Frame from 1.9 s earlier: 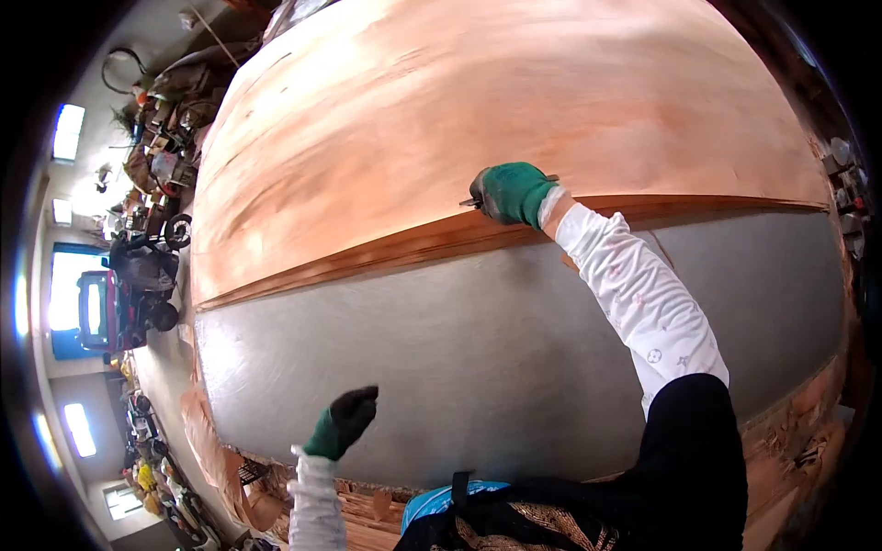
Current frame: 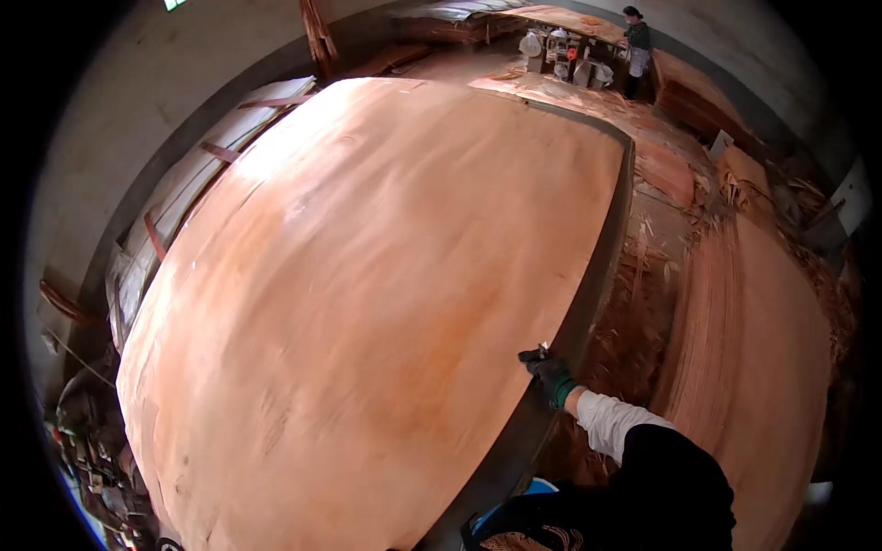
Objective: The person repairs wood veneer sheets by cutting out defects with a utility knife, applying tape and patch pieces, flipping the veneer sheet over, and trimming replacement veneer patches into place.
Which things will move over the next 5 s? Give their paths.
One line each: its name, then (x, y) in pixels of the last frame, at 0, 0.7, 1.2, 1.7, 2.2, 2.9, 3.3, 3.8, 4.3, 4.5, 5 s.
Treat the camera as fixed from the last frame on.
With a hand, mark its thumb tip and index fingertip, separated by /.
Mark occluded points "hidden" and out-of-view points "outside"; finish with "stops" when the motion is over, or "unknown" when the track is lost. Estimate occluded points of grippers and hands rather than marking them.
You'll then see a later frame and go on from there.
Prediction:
large wood veneer sheet: (365, 289) (320, 473) (331, 483) (327, 465) (266, 506) stops
left hand: (387, 547)/(392, 538) outside outside outside outside outside outside unknown
right hand: (528, 362)/(521, 353) (562, 344)/(558, 337) (582, 362)/(582, 347) (538, 420)/(533, 400) outside outside outside outside outside outside outside

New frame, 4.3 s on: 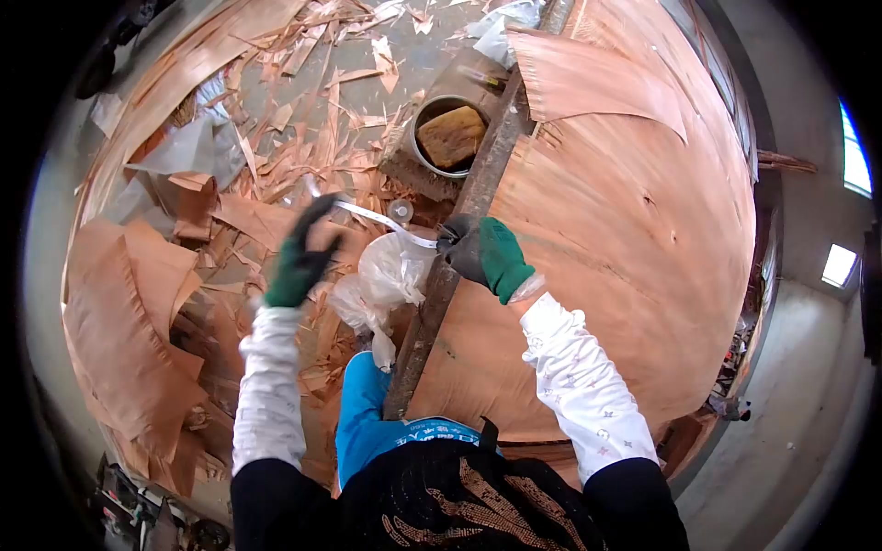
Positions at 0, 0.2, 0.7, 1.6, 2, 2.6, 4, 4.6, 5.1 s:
long white tape strip: (379, 220) (435, 219) (441, 182) (675, 321) (665, 443) (639, 466) hidden (686, 431) (696, 418)
left hand: (321, 235)/(318, 208) (420, 225)/(425, 213) (421, 149)/(425, 140) (444, 174)/(444, 136) (628, 448)/(658, 433) (612, 492)/(621, 476) (659, 469)/(658, 469) (692, 424)/(691, 423) (698, 413)/(698, 412)
right hand: (446, 235)/(446, 231) (451, 199)/(449, 190) (445, 131)/(452, 127) (722, 414)/(725, 413) (629, 436)/(632, 431) (613, 484)/(614, 480) (654, 475)/(655, 473) (675, 445)/(677, 441) (697, 417)/(697, 415)

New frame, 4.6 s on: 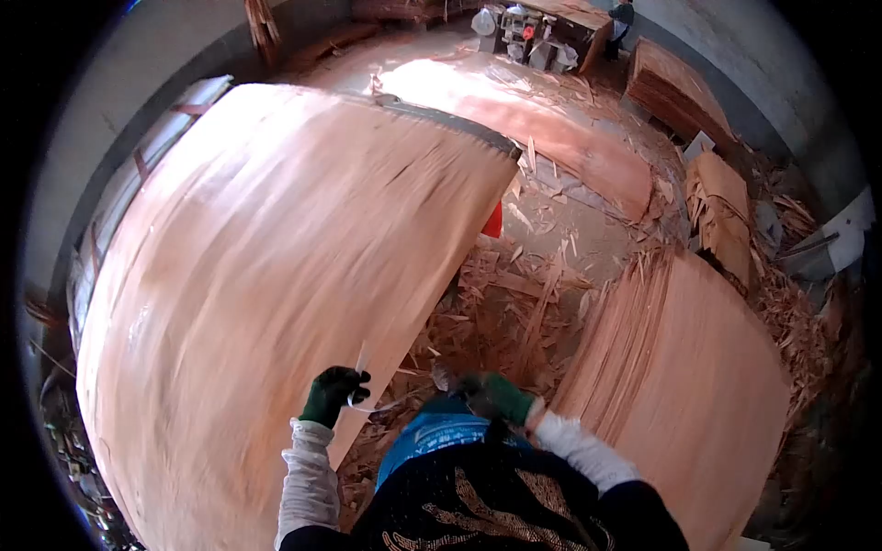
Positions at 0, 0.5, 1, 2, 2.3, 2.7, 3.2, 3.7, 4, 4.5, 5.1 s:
dark utility knife: hidden hidden (456, 151) (437, 150) (437, 152) (438, 151) (436, 131) (428, 147) hidden hidden hidden
long white tape strip: (369, 408) (393, 299) (450, 177) (433, 193) (439, 187) (418, 182) (431, 173) (422, 251) (404, 243) (393, 259) (393, 254)
left hand: (353, 381)/(356, 377) (393, 275)/(396, 271) (439, 158)/(441, 161) (403, 173)/(403, 177) (410, 170)/(410, 176) (391, 161)/(392, 165) (401, 143)/(405, 150) (329, 213)/(332, 214) (327, 206)/(331, 206) (317, 220)/(319, 223) (317, 216)/(324, 220)
right hand: (464, 401)/(454, 387) (478, 211)/(470, 212) (461, 156)/(458, 158) (434, 150)/(422, 146) (415, 175)/(400, 173) (414, 170)/(403, 169) (405, 146)/(398, 145) (401, 156)/(398, 154) (435, 158)/(425, 155) (536, 299)/(532, 300) (539, 309)/(532, 305)

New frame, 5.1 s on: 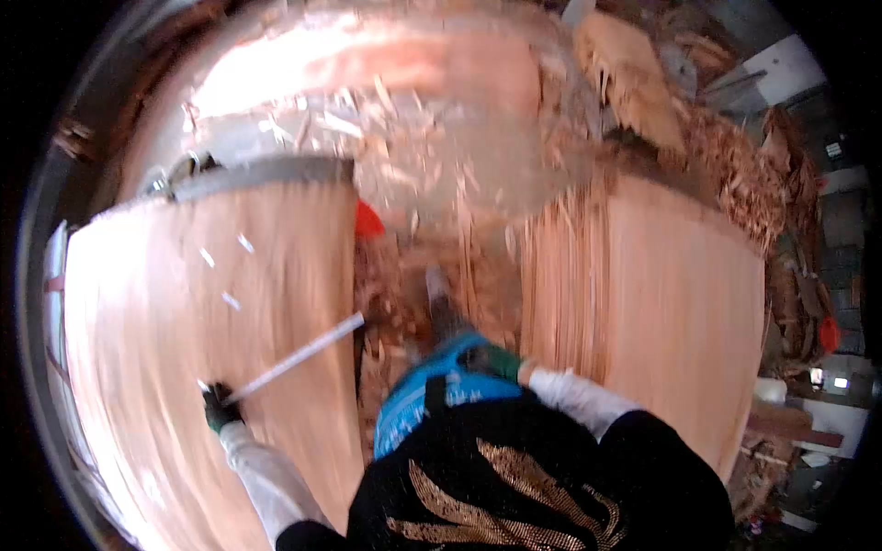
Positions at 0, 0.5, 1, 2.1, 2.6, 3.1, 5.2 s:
long white tape strip: (289, 361) (289, 360) (289, 358) (293, 359) (305, 371) (318, 383) hidden
right hand: (462, 369)/(452, 360) (448, 343)/(442, 340) unknown

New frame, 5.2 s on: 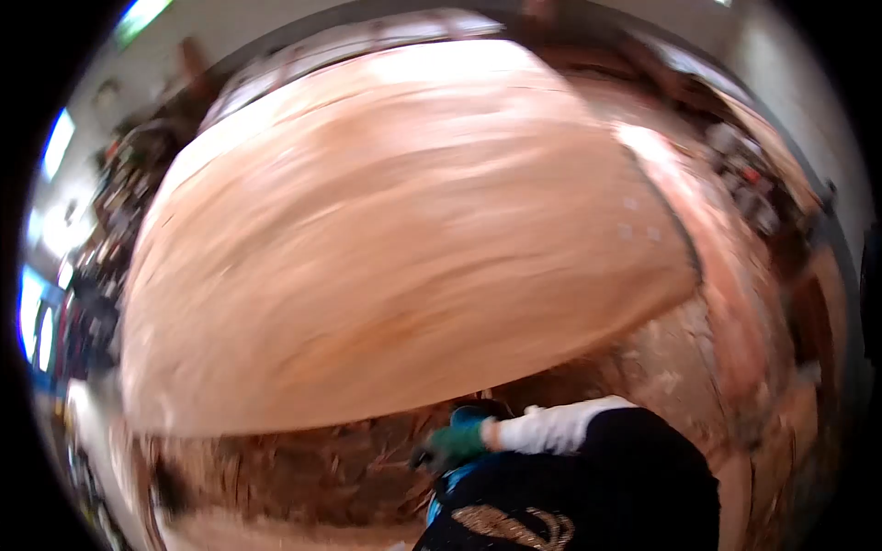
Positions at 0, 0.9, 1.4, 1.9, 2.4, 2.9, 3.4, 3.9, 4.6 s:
dark utility knife: hidden (312, 270) (328, 298) (278, 333) (237, 363) (247, 350) (257, 350) (250, 349) (198, 370)
long white tape strip: hidden outside (219, 538) (190, 497) (193, 402) (216, 391) (213, 366) (172, 451) (150, 476)
left hand: outside/(272, 549) outside (190, 543)/(192, 539) (177, 482)/(181, 480) (193, 381)/(197, 382) (218, 355)/(225, 353) (207, 373)/(213, 368) (152, 441)/(153, 439) (135, 470)/(139, 466)
right hand: (432, 473)/(415, 465) (307, 279)/(312, 278) (322, 306)/(328, 307) (298, 348)/(299, 345) (241, 369)/(238, 363) (231, 356)/(221, 345) (238, 362)/(232, 352) (239, 362)/(228, 356) (214, 372)/(212, 352)

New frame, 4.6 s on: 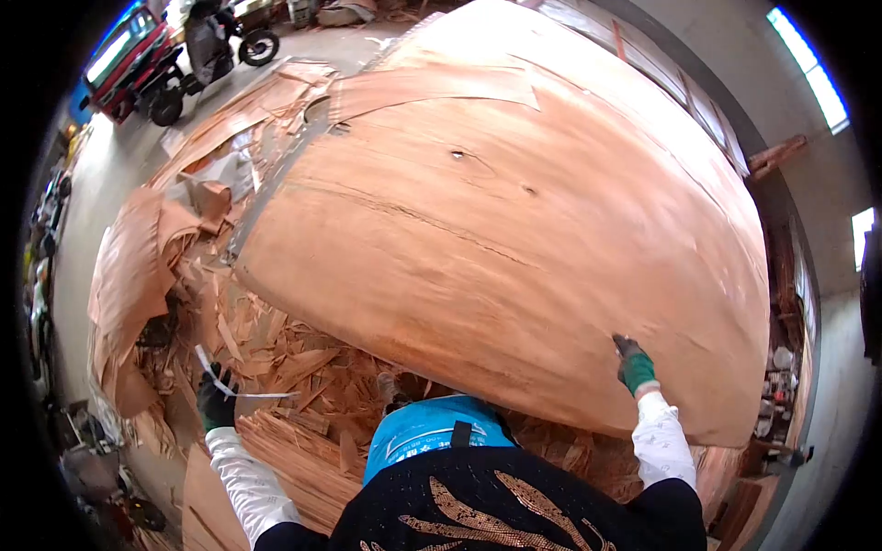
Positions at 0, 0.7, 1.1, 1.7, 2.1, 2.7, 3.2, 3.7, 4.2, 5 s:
dark utility knife: (580, 342) (472, 304) (443, 270) (287, 205) hidden hidden hidden hidden (231, 182) hidden
long white tape strip: (241, 395) (194, 389) (226, 210) (240, 208) (230, 216) (230, 225) (202, 205) hidden hidden hidden
curled veneer piece: (211, 204) (211, 204) (211, 204) (211, 204) (211, 204) (211, 204) (211, 204) (211, 204) (211, 204) (172, 141)
left hand: (204, 374)/(213, 364) (161, 348)/(162, 343) (216, 215)/(219, 221) (230, 208)/(234, 214) (186, 330)/(184, 329) (157, 280)/(160, 279) (149, 314)/(150, 318) (174, 243)/(173, 250) (177, 251)/(175, 255) (168, 229)/(169, 239)
right hand: (609, 362)/(611, 336) (468, 306)/(475, 303) (433, 274)/(446, 276) (257, 213)/(252, 202) (256, 212)/(253, 204) (245, 205)/(245, 198) (206, 191)/(213, 192) (203, 187)/(204, 188) (219, 192)/(221, 191) (178, 131)/(174, 127)

